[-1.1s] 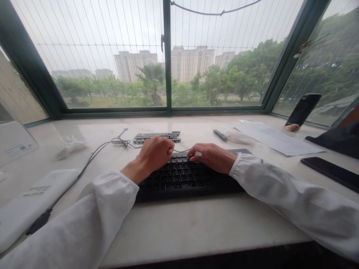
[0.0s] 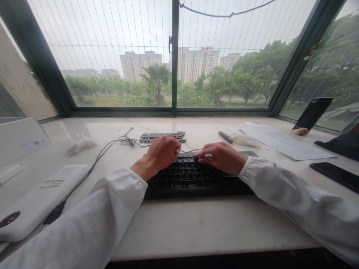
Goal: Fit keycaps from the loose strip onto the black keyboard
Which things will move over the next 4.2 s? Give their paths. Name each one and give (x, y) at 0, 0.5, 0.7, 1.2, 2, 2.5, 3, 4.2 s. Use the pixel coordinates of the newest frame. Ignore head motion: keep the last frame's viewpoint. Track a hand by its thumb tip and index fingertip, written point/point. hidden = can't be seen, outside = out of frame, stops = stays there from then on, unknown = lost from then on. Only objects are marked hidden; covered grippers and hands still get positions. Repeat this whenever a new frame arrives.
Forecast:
left hand: (172, 152)/(173, 156) (172, 152)/(173, 156) (172, 152)/(173, 156) (173, 153)/(174, 157) (183, 159)/(196, 158) (184, 159)/(195, 160) (185, 159)/(195, 159) (185, 162)/(194, 164)

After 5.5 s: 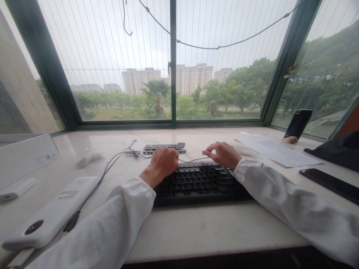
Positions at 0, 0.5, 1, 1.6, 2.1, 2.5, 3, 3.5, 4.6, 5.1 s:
black keycap: hidden hidden (181, 144) (189, 140) (205, 161) (203, 168) stops
left hand: (173, 158)/(174, 163) (168, 157)/(168, 157) (169, 157)/(170, 156) (171, 156)/(173, 156) (181, 160)/(183, 166) (188, 164)/(192, 168) (191, 167)/(197, 166) (192, 169)/(199, 166) (192, 171)/(200, 170) (194, 171)/(202, 172)
right hand: (203, 152)/(206, 156) (185, 142)/(185, 142) (180, 144)/(179, 143) (190, 140)/(189, 141) (208, 162)/(205, 162) (206, 169)/(203, 167) (206, 169)/(202, 168) (206, 169)/(202, 169) (205, 169)/(204, 168) (205, 168)/(210, 168)

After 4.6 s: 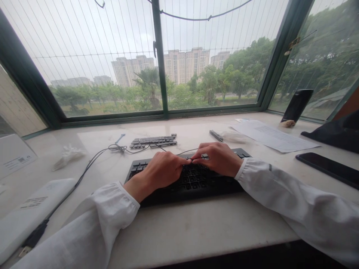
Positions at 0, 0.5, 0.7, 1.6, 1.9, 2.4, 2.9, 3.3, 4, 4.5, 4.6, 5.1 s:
left hand: (179, 164)/(189, 163) (181, 164)/(191, 165) (182, 164)/(190, 164) (180, 166)/(187, 168) (181, 165)/(183, 169) (187, 166)/(183, 171) (176, 156)/(182, 156) (168, 153)/(174, 152) (173, 150)/(165, 158) stops
right hand: (194, 161)/(193, 160) (193, 161)/(199, 160) (193, 161)/(200, 160) (194, 161)/(207, 160) (194, 161)/(206, 161) (200, 166)/(205, 170) (197, 153)/(205, 157) (199, 148)/(205, 152) (190, 141)/(192, 139) (172, 133)/(171, 132) stops

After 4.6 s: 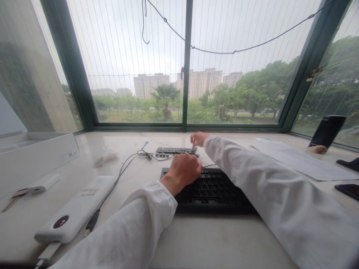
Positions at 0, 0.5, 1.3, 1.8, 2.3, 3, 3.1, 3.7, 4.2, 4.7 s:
black keycap: hidden (193, 147) (190, 144) (214, 147) (228, 171) (227, 174) stops
left hand: (201, 162)/(193, 167) (201, 163)/(193, 168) (201, 162)/(195, 168) (202, 162)/(195, 168) (210, 166)/(199, 176) (210, 167)/(199, 177) (210, 167)/(198, 177) (212, 168)/(199, 178) (216, 171)/(207, 176) (220, 180)/(221, 175)
right hand: (194, 147)/(192, 144) (193, 146)/(192, 144) (189, 143)/(188, 142) (212, 146)/(214, 145) (230, 172)/(229, 170) (227, 175)/(228, 173) (227, 175)/(227, 173) (228, 176)/(225, 175) (228, 176)/(225, 174) (229, 176)/(228, 173)

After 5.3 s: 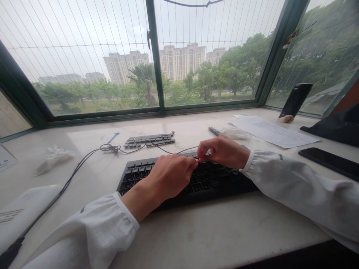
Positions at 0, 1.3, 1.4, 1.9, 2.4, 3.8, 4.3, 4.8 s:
black keycap: hidden hidden hidden hidden hidden (175, 133) (181, 129) (203, 146)
left hand: (196, 165)/(192, 171) (193, 164)/(190, 172) (192, 164)/(190, 173) (192, 164)/(189, 171) (183, 153)/(179, 158) (178, 155)/(173, 161) (178, 155)/(173, 161) (182, 156)/(176, 162)
right hand: (200, 160)/(200, 158) (200, 160)/(200, 159) (200, 161)/(200, 160) (201, 161)/(199, 161) (203, 147)/(201, 147) (175, 134)/(175, 132) (183, 129)/(184, 128) (206, 147)/(204, 146)

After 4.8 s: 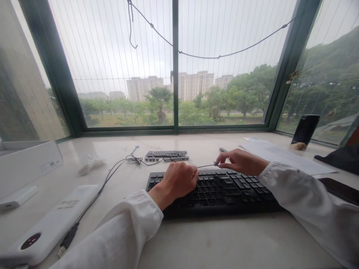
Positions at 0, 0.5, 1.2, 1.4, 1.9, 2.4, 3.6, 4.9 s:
black keycap: (216, 164) (217, 175) (217, 176) (218, 176) (218, 176) (216, 176) (217, 177) (218, 178)
left hand: (199, 172)/(192, 177) (202, 173)/(193, 180) (202, 174)/(194, 180) (203, 174)/(195, 180) (203, 174)/(195, 180) (204, 175)/(195, 180) (214, 182)/(216, 177) (212, 182)/(213, 187)
right hand: (219, 166)/(217, 165) (221, 176)/(218, 176) (221, 177)/(218, 176) (221, 177)/(218, 176) (221, 177)/(218, 176) (220, 177)/(217, 176) stops

